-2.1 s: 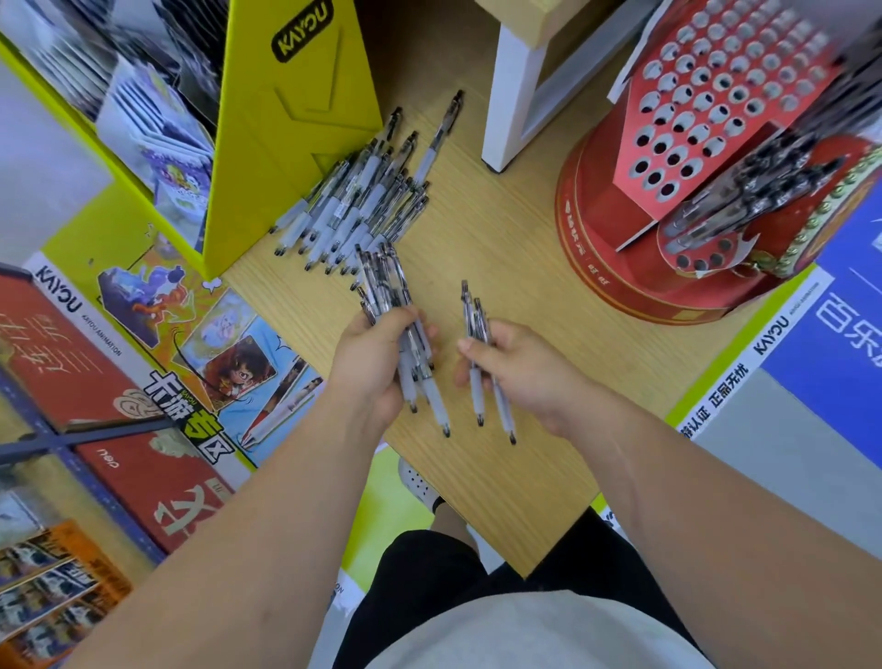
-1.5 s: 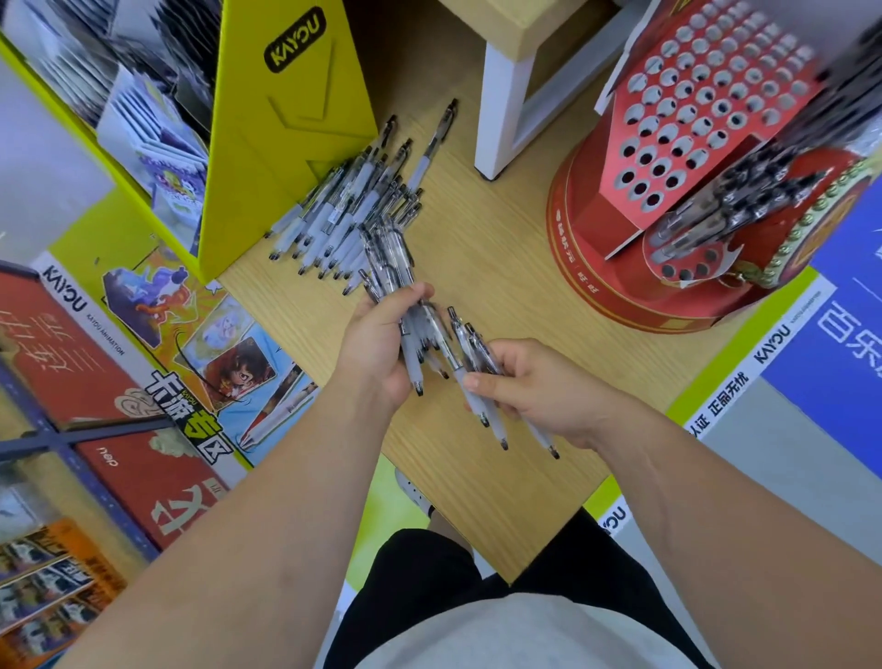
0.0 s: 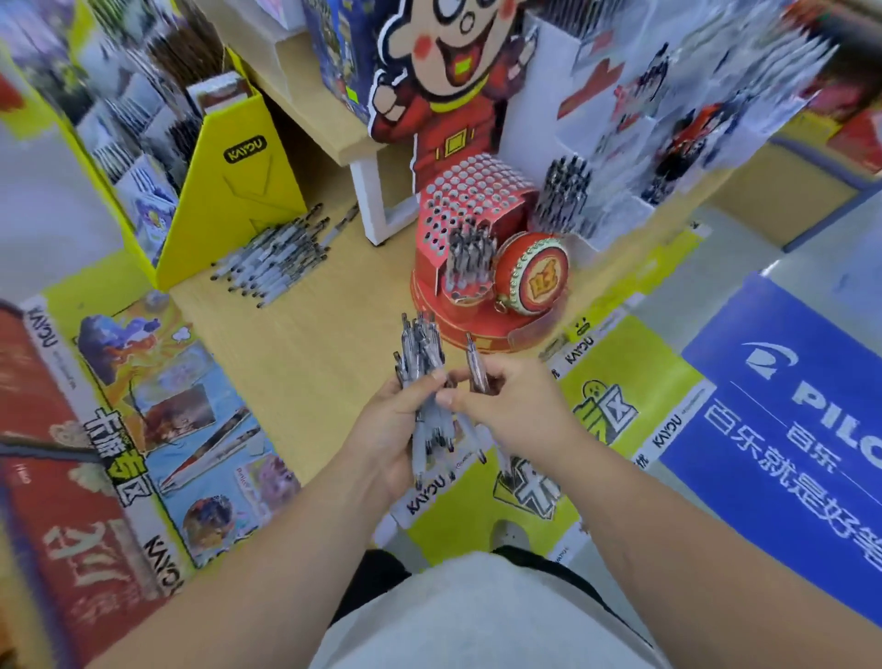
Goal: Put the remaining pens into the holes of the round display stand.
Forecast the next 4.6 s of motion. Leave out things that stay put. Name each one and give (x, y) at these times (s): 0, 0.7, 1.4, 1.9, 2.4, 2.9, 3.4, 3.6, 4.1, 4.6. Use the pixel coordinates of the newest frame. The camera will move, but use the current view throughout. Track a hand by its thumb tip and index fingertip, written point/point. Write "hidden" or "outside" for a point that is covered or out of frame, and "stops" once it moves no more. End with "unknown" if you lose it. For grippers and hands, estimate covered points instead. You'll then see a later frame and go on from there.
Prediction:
bunch of grey gel pens: (425, 393) (469, 370) (432, 310) (428, 299) (421, 301) (423, 292) (438, 296) (428, 299) (409, 309) (415, 311)
grey gel pen: (482, 393) (619, 328) (522, 243) (499, 254) (486, 263) (479, 247) hidden hidden hidden hidden
grey gel pen: hidden hidden hidden hidden hidden hidden (468, 315) (468, 302) (493, 236) (485, 269)
left hand: (445, 371)/(460, 376) (492, 350)/(480, 350) (453, 289)/(437, 288) (445, 278)/(431, 277) (439, 282)/(425, 278) (450, 275)/(435, 267) (470, 288)/(451, 261) (454, 291)/(439, 272) (431, 296)/(417, 290) (437, 300)/(423, 293)
right hand: (439, 392)/(442, 378) (629, 288)/(596, 304) (543, 231)/(536, 229) (504, 250)/(507, 235) (487, 266)/(497, 248) (483, 245)/(498, 239) (460, 261)/(468, 266) (469, 257)/(473, 258) (499, 234)/(512, 229) (482, 273)/(494, 276)

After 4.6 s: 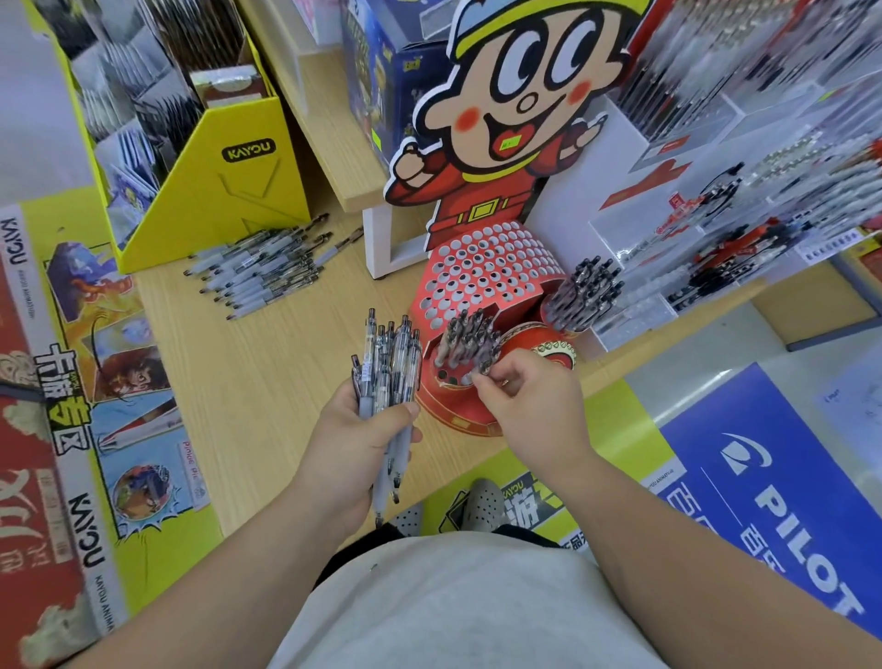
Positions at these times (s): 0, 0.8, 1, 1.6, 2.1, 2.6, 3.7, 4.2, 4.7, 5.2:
bunch of grey gel pens: (387, 408) (420, 421) (399, 417) (365, 416) (372, 418) (423, 434) (328, 373) (315, 373) (305, 384) (298, 385)
grey gel pen: hidden (444, 432) (450, 414) (473, 366) (467, 372) hidden hidden hidden hidden hidden
left hand: (416, 403)/(403, 387) (453, 434)/(449, 401) (434, 418)/(426, 396) (398, 418)/(386, 400) (407, 420)/(394, 401) (466, 439)/(445, 415) (367, 375)/(360, 365) (344, 381)/(342, 374) (336, 390)/(334, 383) (331, 395)/(327, 386)
right hand: (474, 375)/(487, 384) (468, 373)/(470, 378) (479, 368)/(484, 374) (482, 366)/(493, 373) (466, 376)/(476, 381) (494, 364)/(496, 377) (503, 351)/(512, 358) (460, 364)/(459, 376) (458, 351)/(456, 360) (450, 362)/(448, 370)

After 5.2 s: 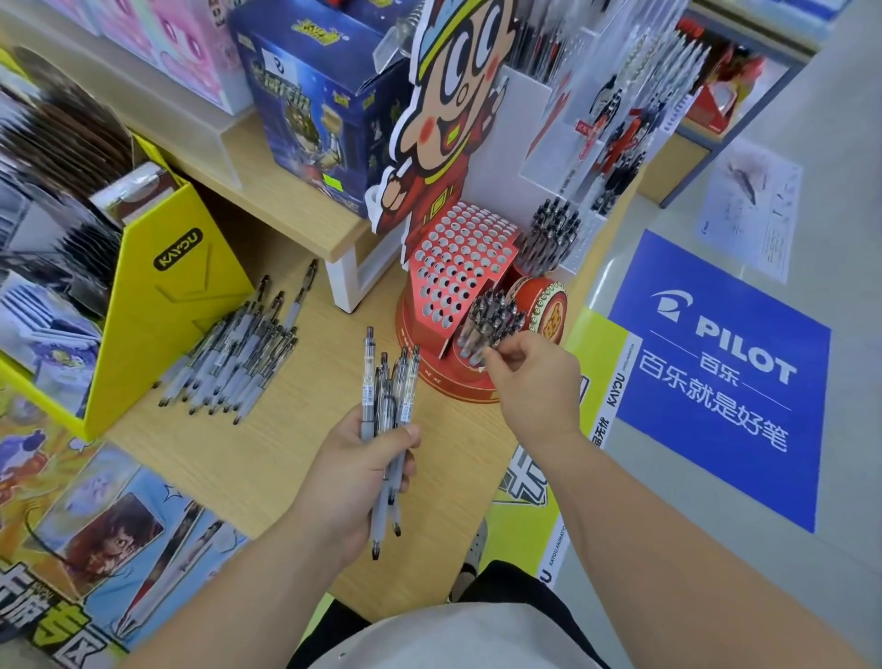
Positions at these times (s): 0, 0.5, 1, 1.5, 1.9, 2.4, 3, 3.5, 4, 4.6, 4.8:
bunch of grey gel pens: (386, 436) (414, 441) (567, 408) (663, 378) (557, 350) (523, 309) (515, 284) (513, 290) (548, 248) (565, 222) (538, 249)
grey gel pen: hidden hidden (594, 394) (691, 358) (638, 257) (580, 184) (544, 191) (527, 213) (586, 185) stops
grey gel pen: hidden hidden hidden hidden hidden hidden hidden hidden (575, 269) (592, 237) (571, 173)
left hand: (419, 427)/(410, 422) (447, 429)/(437, 427) (605, 410)/(587, 406) (692, 362)/(681, 364) (589, 325)/(571, 333) (521, 269)/(535, 277) (514, 245)/(514, 273) (504, 267)/(512, 274) (563, 213)/(547, 230) (594, 201)/(584, 201) (538, 205)/(535, 239)
right hand: (489, 345)/(491, 353) (486, 353)/(498, 373) (590, 370)/(599, 374) (680, 316)/(682, 335) (648, 225)/(643, 217) (576, 173)/(584, 155) (534, 190)/(522, 181) (522, 218)/(502, 209) (557, 170)/(538, 167) (574, 185)/(569, 190) (576, 116)/(571, 110)

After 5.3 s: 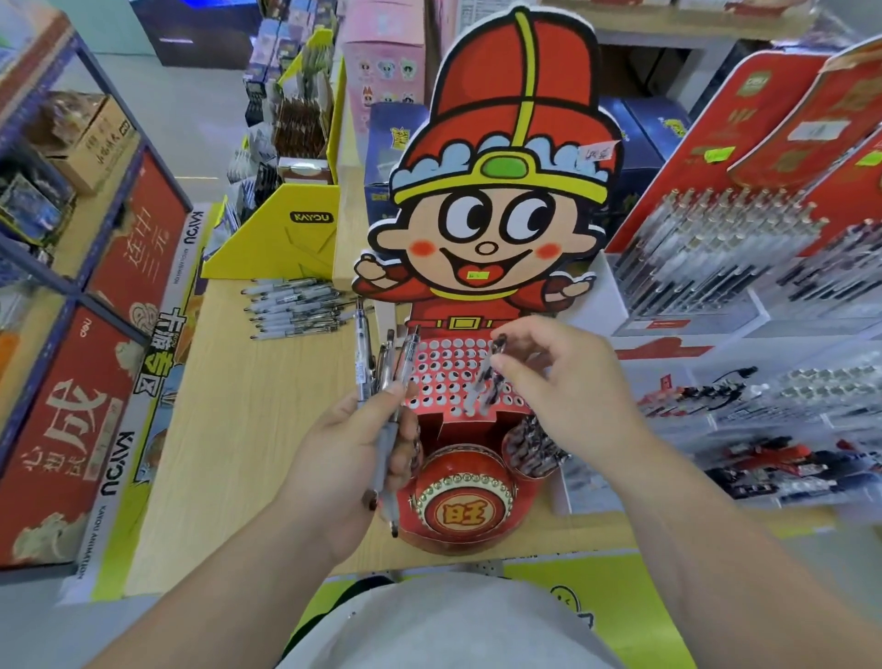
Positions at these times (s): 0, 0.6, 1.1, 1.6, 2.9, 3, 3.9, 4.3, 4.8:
bunch of grey gel pens: (384, 414) (387, 411) (393, 417) (429, 408) (366, 421) (366, 421) (364, 427) (369, 424) (379, 420)
grey gel pen: (484, 372) (480, 390) (479, 391) hidden hidden hidden hidden hidden hidden
grey gel pen: hidden hidden hidden (462, 409) (466, 381) (464, 381) (459, 392) stops
left hand: (403, 386)/(407, 406) (405, 387)/(408, 403) (415, 398)/(419, 416) (459, 414)/(455, 431) (387, 400)/(401, 408) (387, 401)/(403, 406) (381, 405)/(399, 407) (389, 409)/(408, 411) (396, 402)/(417, 406)
right hand: (495, 356)/(491, 337) (481, 387)/(480, 366) (478, 390)/(481, 370) (480, 363)/(490, 382) (482, 368)/(474, 347) (480, 368)/(473, 346) (465, 387)/(463, 370) stops

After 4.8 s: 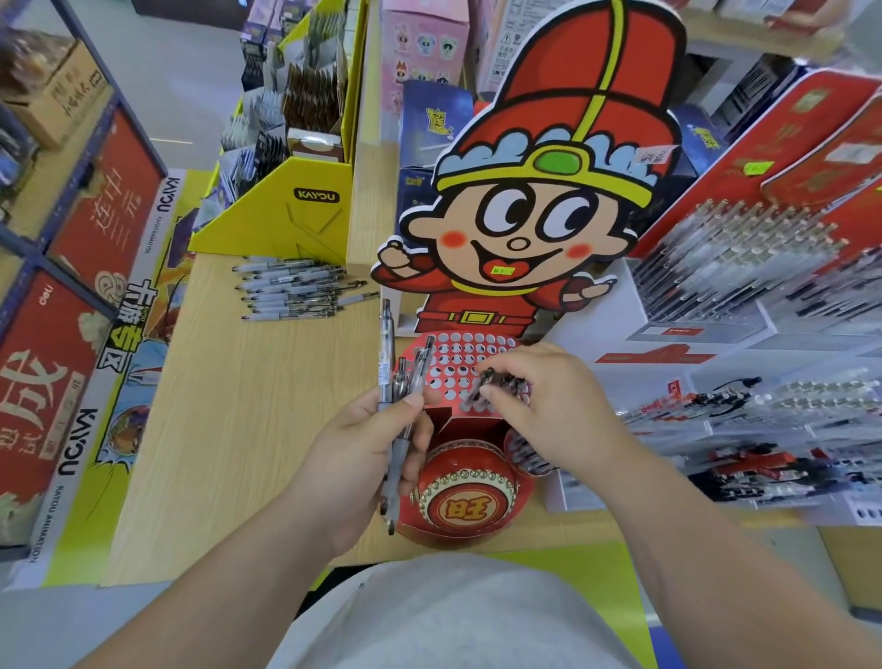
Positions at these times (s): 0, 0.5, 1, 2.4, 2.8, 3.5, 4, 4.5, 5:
bunch of grey gel pens: (398, 414) (472, 351) (429, 349) (423, 381) (458, 361) hidden hidden hidden hidden
grey gel pen: hidden (512, 369) (619, 313) (519, 374) (521, 376) hidden hidden hidden hidden
grey gel pen: hidden hidden hidden hidden hidden (515, 395) (561, 326) (513, 359) (503, 367)
grey gel pen: hidden (472, 328) (424, 327) (419, 360) (450, 347) (497, 354) (437, 360) (433, 372) (426, 369)
left hand: (418, 397)/(437, 401) (504, 374)/(498, 402) (449, 337)/(463, 346) (438, 370)/(454, 388) (471, 362)/(491, 379) (514, 380)/(525, 387) (434, 368)/(450, 386) (424, 380)/(459, 381) (420, 383)/(452, 376)
right hand: (486, 387)/(479, 369) (522, 336)/(522, 345) (649, 293)/(649, 279) (525, 368)/(508, 348) (533, 352)/(515, 326) (527, 369)/(525, 363) (592, 310)/(594, 293) (523, 341)/(518, 330) (510, 355)/(503, 342)

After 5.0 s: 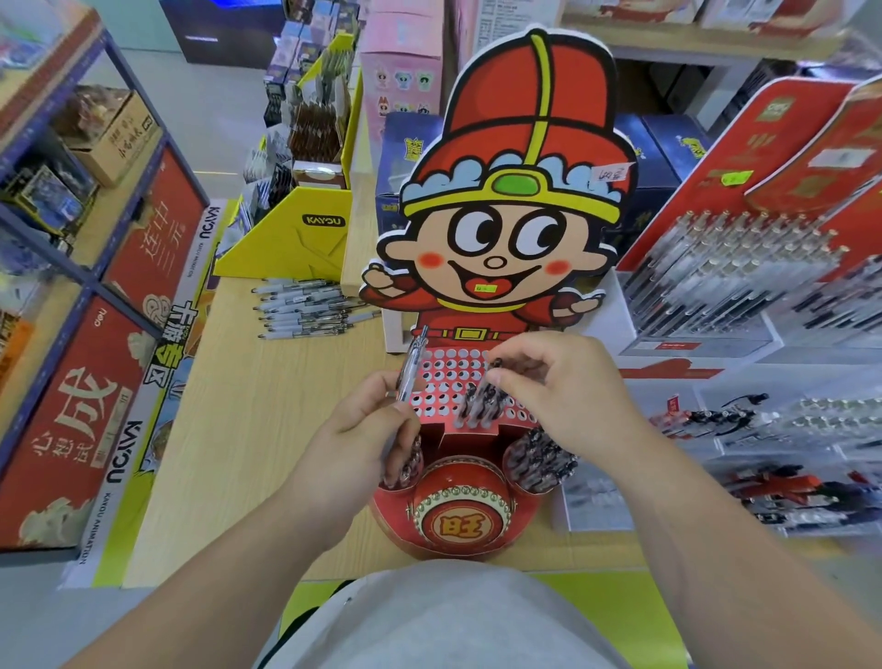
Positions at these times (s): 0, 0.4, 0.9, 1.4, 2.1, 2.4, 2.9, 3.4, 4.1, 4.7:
grey gel pen: (405, 386) (393, 386) (401, 371) (434, 369) (454, 377) (460, 391) (463, 401) (463, 401) hidden hidden
left hand: (399, 399)/(429, 393) (388, 380)/(421, 382) (406, 351)/(434, 343) (437, 358)/(442, 357) (458, 385)/(462, 377) (459, 403)/(471, 384) (463, 385)/(483, 367) (460, 380)/(472, 364) (266, 466)/(269, 412) (158, 449)/(178, 390)
right hand: (490, 371)/(484, 359) (486, 374)/(481, 363) (482, 378)/(476, 366) (523, 363)/(503, 357) (522, 386)/(508, 368) (521, 386)/(507, 368) (521, 381)/(500, 366) (521, 392)/(509, 359) (392, 519)/(410, 474) (236, 508)/(276, 471)

